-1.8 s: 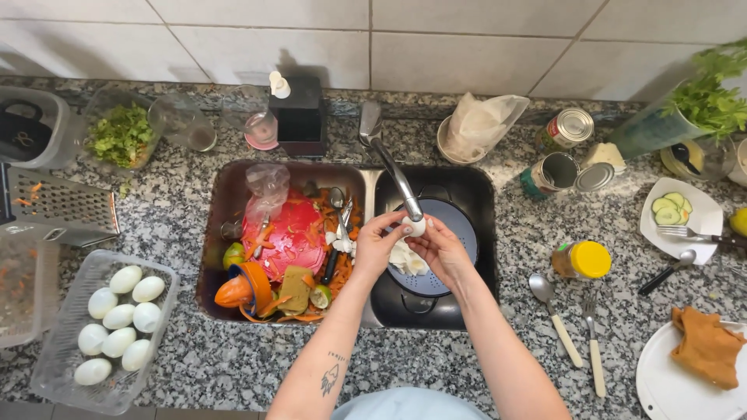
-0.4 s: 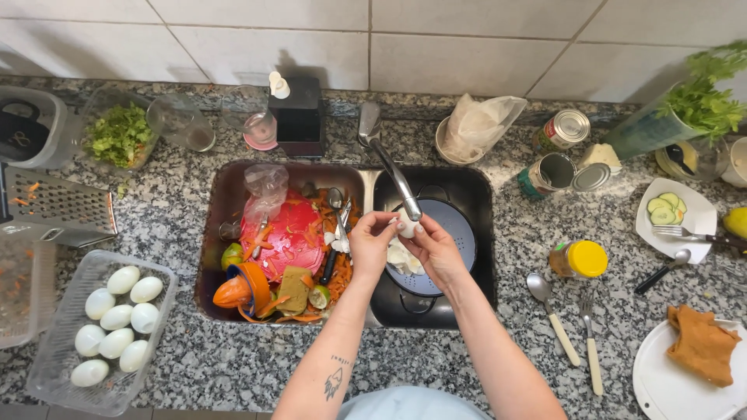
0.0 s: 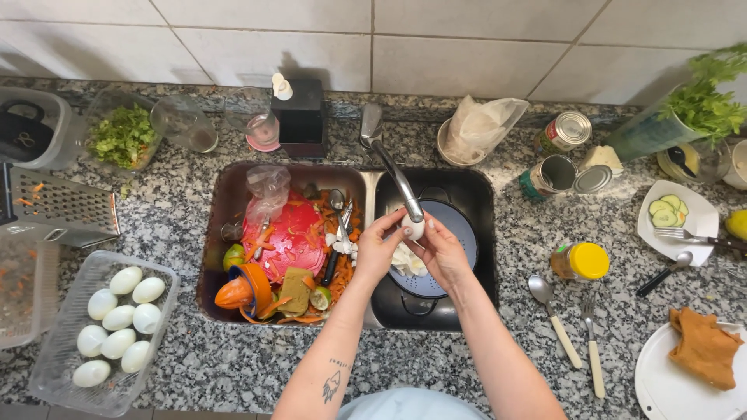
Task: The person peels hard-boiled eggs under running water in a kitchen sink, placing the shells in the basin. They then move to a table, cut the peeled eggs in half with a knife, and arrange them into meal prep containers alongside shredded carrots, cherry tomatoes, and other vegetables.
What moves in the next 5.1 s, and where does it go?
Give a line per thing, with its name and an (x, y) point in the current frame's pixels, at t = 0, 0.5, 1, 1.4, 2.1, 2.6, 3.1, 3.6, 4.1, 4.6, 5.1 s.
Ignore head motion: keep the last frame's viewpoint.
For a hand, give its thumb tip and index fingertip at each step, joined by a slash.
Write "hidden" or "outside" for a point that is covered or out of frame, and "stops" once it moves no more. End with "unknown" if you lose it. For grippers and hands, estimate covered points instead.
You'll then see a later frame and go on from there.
hard-boiled egg: (412, 228) (411, 230) (410, 230) (410, 229) (409, 227) (414, 226) (411, 225) (443, 244) (350, 288) (170, 286) hidden
left hand: (413, 228)/(405, 209) (411, 227)/(406, 215) (419, 237)/(413, 220) (407, 228)/(402, 229) (411, 231)/(408, 212) (406, 229)/(402, 221) (407, 228)/(405, 211) (416, 249)/(416, 237) (289, 340)/(291, 327) (122, 367)/(126, 348) (347, 192)/(353, 152)
right hand: (425, 222)/(416, 209) (420, 222)/(415, 207) (421, 222)/(418, 208) (420, 220)/(418, 207) (420, 220)/(415, 210) (424, 218)/(419, 209) (430, 214)/(420, 214) (436, 256)/(455, 229) (331, 311)/(334, 290) (160, 310)/(142, 286) (440, 346)/(446, 335)

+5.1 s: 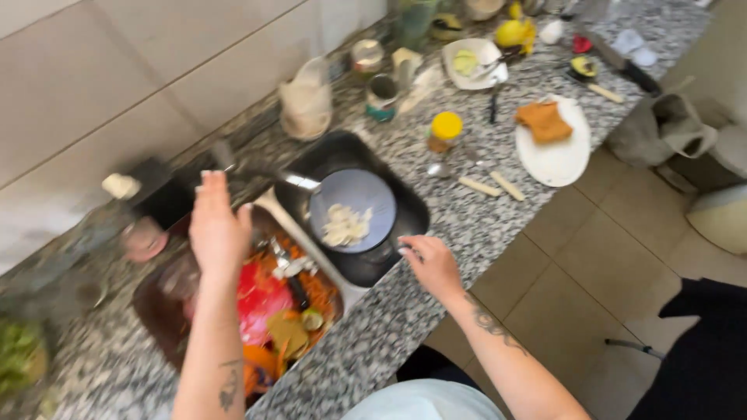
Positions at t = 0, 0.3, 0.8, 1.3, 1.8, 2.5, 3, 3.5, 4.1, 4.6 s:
knife with cream handle: (593, 86) (593, 86) (593, 86) (495, 130) (359, 192) (367, 186) (427, 226) (368, 268) outside outside
chrome faucet handle: (222, 154) (222, 154) (222, 154) (222, 154) (222, 154) (209, 157) (207, 166) (207, 166) (207, 166) hidden
left hand: (245, 207)/(219, 173) (253, 201)/(229, 170) (291, 200)/(282, 185) (330, 250)/(324, 247) (266, 237)/(263, 228) (227, 204)/(218, 172) (366, 292)/(368, 314) outside outside outside
right hand: (404, 249)/(400, 239) (517, 187)/(513, 184) (613, 137)/(613, 125) (516, 114)/(529, 121) (367, 188)/(357, 186) (392, 184)/(375, 183) (457, 225)/(434, 225) (378, 299)/(386, 284) outside outside

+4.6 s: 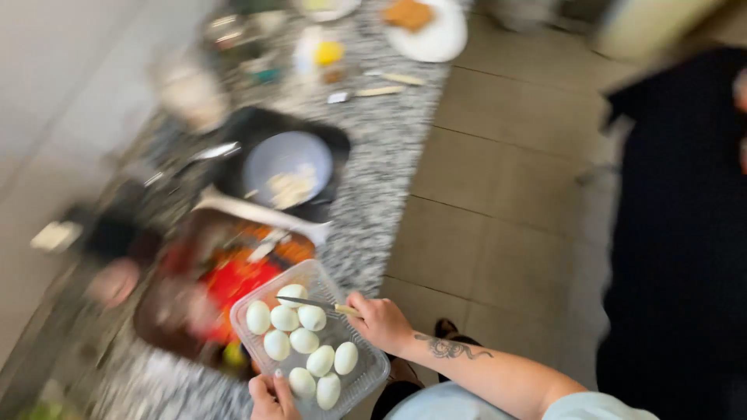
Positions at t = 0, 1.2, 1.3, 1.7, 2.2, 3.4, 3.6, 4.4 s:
clear plastic egg tray: (309, 344) outside outside outside stops
knife with cream handle: (334, 307) outside outside outside outside outside outside outside
hard-boiled egg: (345, 358) (345, 358) (345, 358) (345, 358) hidden outside outside outside
left hand: (277, 374)/(277, 390) outside outside outside outside outside outside outside
right hand: (349, 314)/(355, 312) outside outside outside outside outside outside outside

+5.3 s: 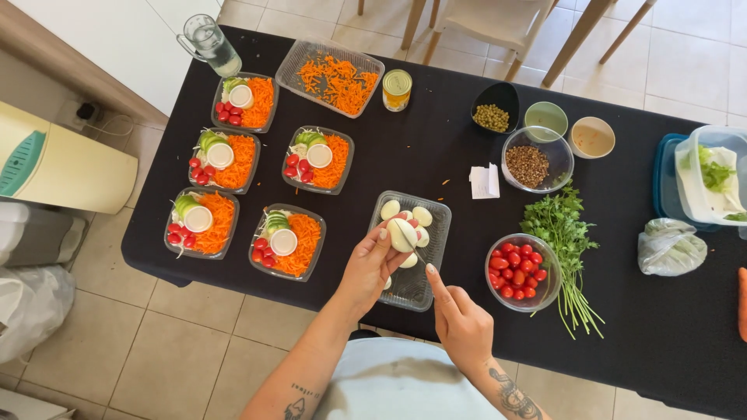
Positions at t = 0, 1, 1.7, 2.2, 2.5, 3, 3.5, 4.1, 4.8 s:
knife with cream handle: (425, 265) (421, 260) (478, 261) (353, 241) (318, 235) (312, 224) (305, 223) (296, 230) (421, 247)
hard-boiled egg: (402, 234) (408, 237) (407, 250) (360, 284) (320, 280) (296, 264) stops
left hand: (385, 227)/(406, 216) (392, 231)/(407, 217) (390, 239)/(412, 231) (341, 276)/(343, 267) (292, 273)/(300, 273) (263, 268)/(271, 263) (287, 265)/(266, 255) (281, 277)/(267, 263) (361, 281)/(353, 269)
right hand: (442, 292)/(433, 272) (441, 289)/(428, 266) (474, 274)/(477, 290) (351, 277)/(359, 266) (311, 266)/(320, 254) (300, 247)/(308, 242) (295, 254)/(300, 242) (294, 262)/(299, 247) (423, 261)/(425, 273)

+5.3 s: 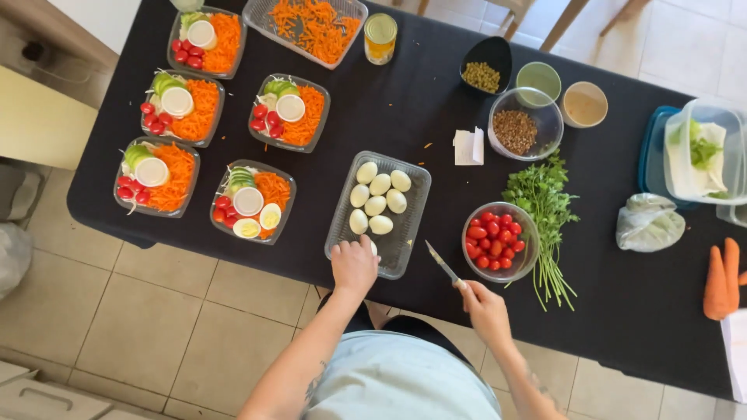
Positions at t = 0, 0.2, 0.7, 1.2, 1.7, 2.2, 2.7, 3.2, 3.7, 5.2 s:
knife with cream handle: (455, 279) (425, 252) (444, 271) (408, 261) (409, 259) (405, 256) (404, 253) (398, 250) (402, 256) (456, 291)
hard-boiled egg: (370, 247) (377, 248) (375, 241) (381, 232) (386, 230) (383, 228) (382, 227) (376, 230) (379, 230) (360, 237)
left hand: (376, 261)/(362, 242) (385, 264)/(373, 239) (375, 243)/(373, 226) (372, 232)/(381, 216) (376, 229)/(388, 214) (375, 230)/(384, 210) (373, 229)/(382, 209) (358, 221)/(381, 210) (358, 220)/(383, 212) (338, 227)/(361, 221)
right hand: (462, 284)/(456, 286) (437, 273)/(428, 252) (453, 292)/(447, 264) (418, 283)/(410, 264) (418, 281)/(412, 261) (416, 280)/(408, 260) (413, 275)/(404, 255) (408, 273)/(399, 251) (418, 277)/(406, 254) (460, 293)/(453, 290)

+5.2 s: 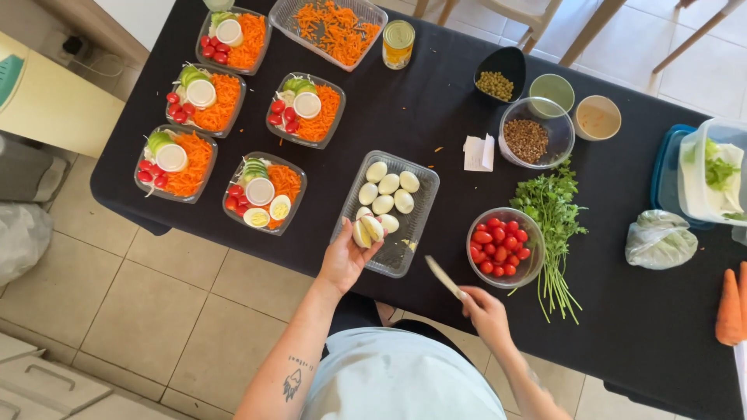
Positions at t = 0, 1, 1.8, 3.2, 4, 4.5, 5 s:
knife with cream handle: (459, 293) (239, 159) (210, 146) (251, 175) (434, 245) (463, 276) (428, 253)
hard-boiled egg: (366, 231) (226, 205) (186, 182) stops
left hand: (346, 218)/(369, 216) (198, 203)/(217, 201) (145, 185)/(159, 190) (159, 185)/(142, 173) (385, 229)/(398, 213) (389, 237)/(398, 221) (393, 222)/(403, 209)
right hand: (463, 295)/(455, 292) (221, 185)/(237, 176) (197, 163)/(205, 158) (250, 181)/(247, 186) (442, 255)/(439, 239) (468, 289)/(465, 274) (435, 279)/(432, 255)

